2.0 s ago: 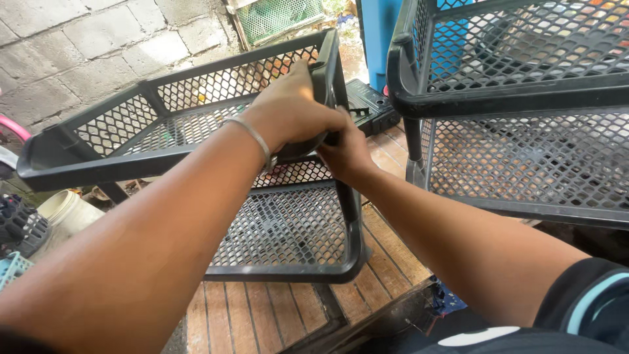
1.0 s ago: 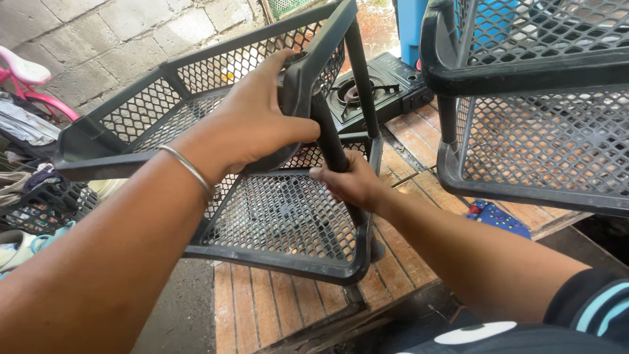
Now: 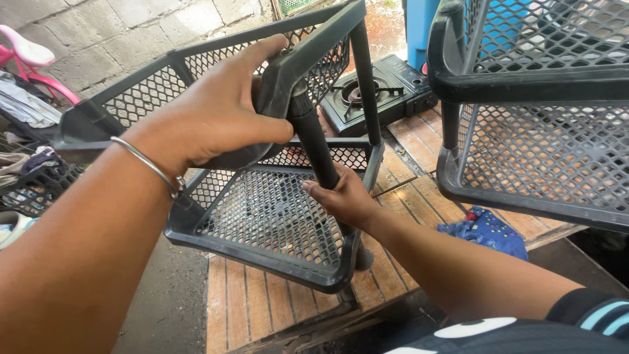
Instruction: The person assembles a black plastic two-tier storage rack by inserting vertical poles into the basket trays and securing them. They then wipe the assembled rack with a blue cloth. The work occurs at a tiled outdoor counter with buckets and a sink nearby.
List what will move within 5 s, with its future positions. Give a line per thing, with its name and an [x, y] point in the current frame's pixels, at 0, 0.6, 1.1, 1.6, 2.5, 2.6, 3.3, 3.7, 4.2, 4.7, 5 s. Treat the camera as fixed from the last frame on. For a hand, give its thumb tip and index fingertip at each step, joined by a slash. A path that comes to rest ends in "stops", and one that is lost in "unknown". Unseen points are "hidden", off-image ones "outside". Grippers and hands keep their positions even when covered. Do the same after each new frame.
black two-tier plastic rack: [246, 149] [243, 150] [240, 150] [244, 155] [246, 154] [246, 154] [243, 154] [242, 155] [236, 158] [243, 147] [236, 146]
left hand: [286, 134]/[282, 43] [285, 137]/[283, 45] [284, 125]/[261, 33] [280, 128]/[268, 47] [273, 149]/[263, 65] [284, 148]/[269, 51] [284, 160]/[270, 73] [284, 163]/[268, 74] [317, 117]/[279, 83] [298, 133]/[280, 94] [298, 129]/[285, 89]
right hand: [304, 187]/[318, 186] [302, 192]/[315, 192] [292, 137]/[312, 107] [290, 169]/[303, 171] [286, 174]/[298, 176] [286, 174]/[299, 176] [289, 175]/[294, 174] [286, 175]/[292, 175] [288, 174]/[298, 176] [290, 179]/[306, 189] [289, 180]/[303, 189]

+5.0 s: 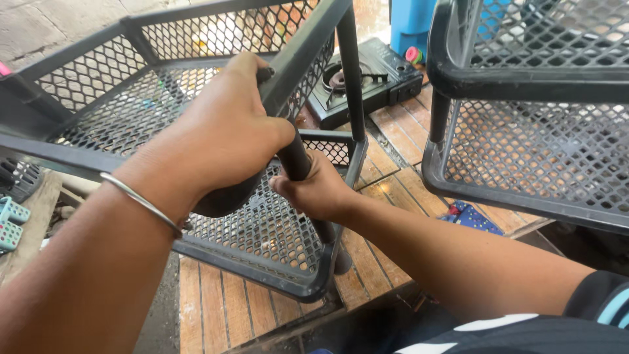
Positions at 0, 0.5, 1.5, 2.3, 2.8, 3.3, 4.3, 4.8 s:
black two-tier plastic rack: [211, 148] [197, 164] [216, 187] [246, 191] [254, 194] [256, 192] [257, 184] [262, 180]
left hand: [285, 130]/[268, 83] [284, 118]/[261, 91] [113, 164]/[97, 163] [150, 203]/[168, 208] [341, 162]/[273, 129] [364, 116]/[337, 94] [344, 125]/[337, 105] [342, 122]/[338, 102]
right hand: [272, 182]/[288, 193] [267, 179]/[285, 184] [255, 249]/[269, 230] [349, 132]/[355, 113] [344, 139]/[352, 118] [339, 144]/[350, 147] [340, 159]/[350, 165] [350, 174]/[366, 165]

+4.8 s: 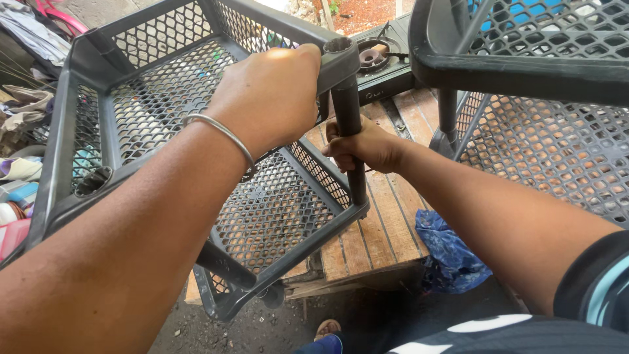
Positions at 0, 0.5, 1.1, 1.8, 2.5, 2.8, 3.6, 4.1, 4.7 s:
black two-tier plastic rack: [226, 148] [213, 152] [217, 152] [215, 153] [218, 156] [216, 146] [264, 130] [246, 127] [224, 128]
left hand: [300, 98]/[302, 77] [301, 94]/[298, 81] [305, 90]/[303, 76] [307, 93]/[302, 80] [308, 90]/[302, 72] [328, 121]/[296, 67] [57, 150]/[57, 147] [41, 121]/[90, 122] [23, 115]/[57, 116]
right hand: [325, 153]/[342, 145] [324, 130]/[332, 140] [320, 150]/[341, 148] [320, 120]/[329, 128] [319, 127]/[328, 129] [313, 127]/[319, 129] [353, 199]/[377, 180] [225, 268]/[241, 222] [306, 283]/[332, 249]

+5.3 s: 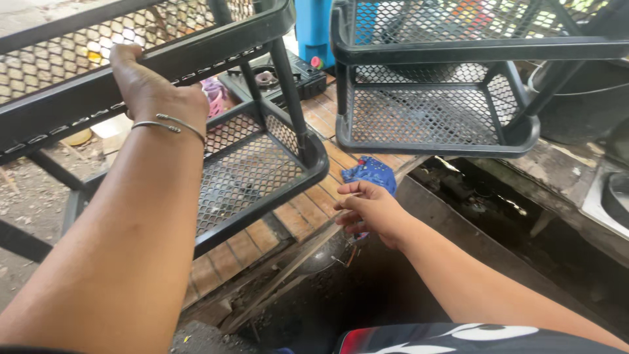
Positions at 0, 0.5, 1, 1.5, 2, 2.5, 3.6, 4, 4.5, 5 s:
black two-tier plastic rack: [162, 123] [175, 124] [166, 137] [241, 121] [241, 121] [241, 121] [233, 132] [217, 123] [192, 126] [177, 128]
left hand: [133, 39]/[145, 40] [173, 37]/[179, 93] [172, 68]/[192, 94] [135, 173]/[142, 166] outside outside [29, 93]/[27, 74] [26, 76]/[12, 54] outside/[61, 40] outside
right hand: [342, 200]/[341, 192] [355, 197]/[354, 191] [317, 192]/[316, 186] [228, 206]/[230, 198] [102, 211]/[108, 201] [51, 221]/[77, 185] [99, 175]/[108, 191] [102, 180]/[107, 196] [102, 183]/[101, 201] [100, 184]/[101, 200]

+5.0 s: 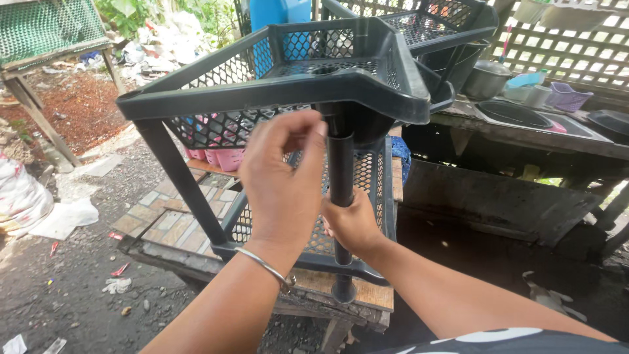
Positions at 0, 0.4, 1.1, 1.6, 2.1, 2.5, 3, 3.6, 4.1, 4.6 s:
black two-tier plastic rack: [300, 148] [297, 147] [297, 146] [293, 142] [288, 145] [283, 143] [283, 139] [293, 137] [293, 134] [307, 142]
left hand: [316, 126]/[312, 119] [338, 132]/[324, 139] [292, 135]/[265, 128] [352, 152]/[308, 137] [354, 145]/[308, 119] [349, 145]/[308, 118] [356, 153]/[335, 142] [228, 153]/[173, 137] [186, 133]/[148, 119] [329, 179]/[316, 117]
right hand: [314, 197]/[324, 210] [319, 200]/[326, 209] [383, 154]/[413, 128] [334, 107]/[368, 85] [335, 109]/[373, 94] [333, 109]/[368, 92] [339, 96]/[368, 83] [376, 93]/[394, 85] [359, 149]/[376, 135] [396, 134]/[433, 88]

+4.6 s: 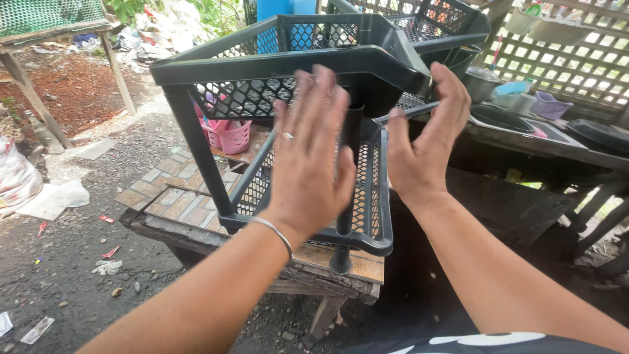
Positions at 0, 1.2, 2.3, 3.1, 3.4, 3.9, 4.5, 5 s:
black two-tier plastic rack: [300, 128] [300, 128] [300, 128] [300, 128] [300, 128] [300, 128] [288, 138] [279, 131]
blue patterned cloth: hidden [396, 152] [393, 169] [408, 230] [330, 255] [294, 238] [206, 94] [284, 90]
left hand: [340, 154]/[332, 92] [409, 171]/[406, 167] [409, 184]/[387, 172] [402, 198]/[394, 194] [322, 170]/[321, 171] [274, 188]/[273, 182] [211, 90]/[204, 79] [292, 106]/[300, 90]
right hand: [399, 116]/[434, 73] [392, 174]/[405, 156] [396, 155]/[394, 153] [413, 173]/[400, 174] [337, 234]/[329, 219] [283, 218]/[270, 199] [339, 66]/[339, 48] [331, 66]/[331, 43]

